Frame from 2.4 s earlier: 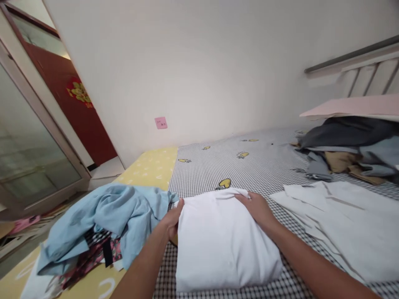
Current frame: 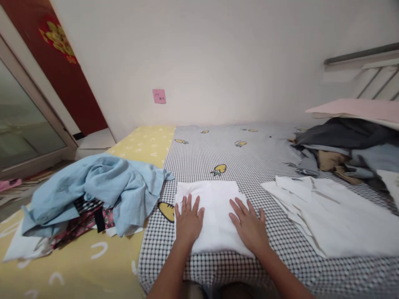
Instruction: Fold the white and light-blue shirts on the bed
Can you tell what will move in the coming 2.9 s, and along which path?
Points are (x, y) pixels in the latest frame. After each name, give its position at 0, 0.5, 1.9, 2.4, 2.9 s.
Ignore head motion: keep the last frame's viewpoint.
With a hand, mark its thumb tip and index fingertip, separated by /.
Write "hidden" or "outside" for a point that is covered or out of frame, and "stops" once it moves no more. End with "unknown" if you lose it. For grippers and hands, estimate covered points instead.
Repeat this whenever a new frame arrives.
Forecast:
white shirt with blue collar label: (213, 216) (213, 216) (212, 184) (242, 217) (245, 220)
left hand: (200, 209)/(198, 197) (166, 220)/(165, 209) unknown
right hand: (232, 215)/(231, 203) (231, 203)/(231, 187) (217, 185)/(213, 176) (253, 237)/(252, 223) (258, 247)/(256, 232)

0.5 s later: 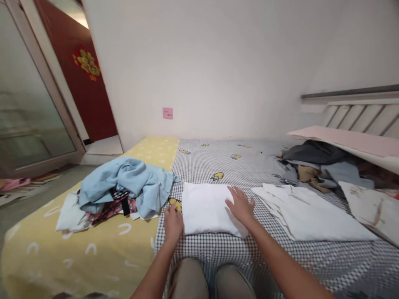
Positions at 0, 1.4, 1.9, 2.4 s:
white shirt with blue collar label: (212, 208) (212, 183) (236, 210) (237, 211)
right hand: (227, 198)/(227, 186) (217, 183)/(213, 177) (243, 222)/(243, 215) (246, 227)/(246, 221)

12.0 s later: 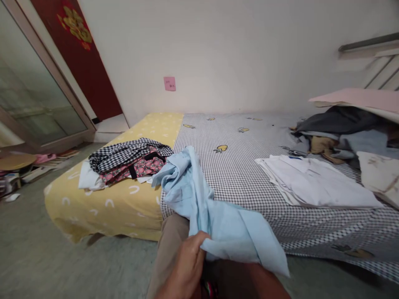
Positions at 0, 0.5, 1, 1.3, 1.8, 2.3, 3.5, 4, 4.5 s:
light-blue shirt: (206, 212) (190, 215) (178, 218) (177, 215) (210, 225) (206, 237) (201, 215) (191, 132) (226, 158)

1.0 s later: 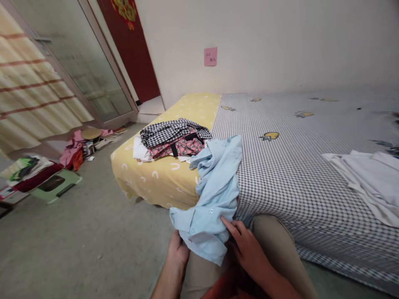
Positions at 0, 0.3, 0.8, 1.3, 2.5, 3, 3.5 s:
light-blue shirt: (213, 199) (214, 197) (280, 220) (244, 224) (248, 204) (332, 83) (350, 138)
right hand: (236, 241)/(220, 219) (232, 219)/(222, 214) outside (323, 209)/(316, 198) outside/(387, 185) unknown

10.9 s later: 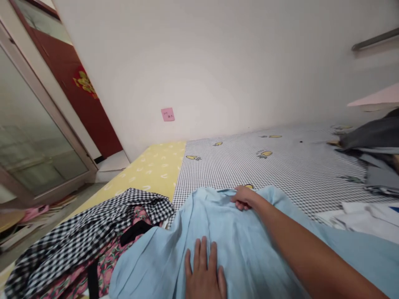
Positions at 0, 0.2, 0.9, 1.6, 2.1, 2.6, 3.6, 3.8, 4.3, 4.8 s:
light-blue shirt: (231, 253) (230, 254) outside outside outside outside outside outside outside outside
left hand: (212, 264)/(215, 242) (214, 265)/(216, 242) (223, 268)/(216, 245) (159, 259)/(160, 232) (115, 196)/(117, 206) (181, 175)/(179, 179) unknown
right hand: (228, 198)/(231, 193) (228, 187)/(235, 172) (264, 268)/(256, 243) (262, 263)/(256, 240) (262, 262)/(256, 241) (263, 261)/(256, 239) (276, 283)/(274, 252) (277, 296)/(275, 252) (306, 185)/(291, 177) outside/(285, 290)

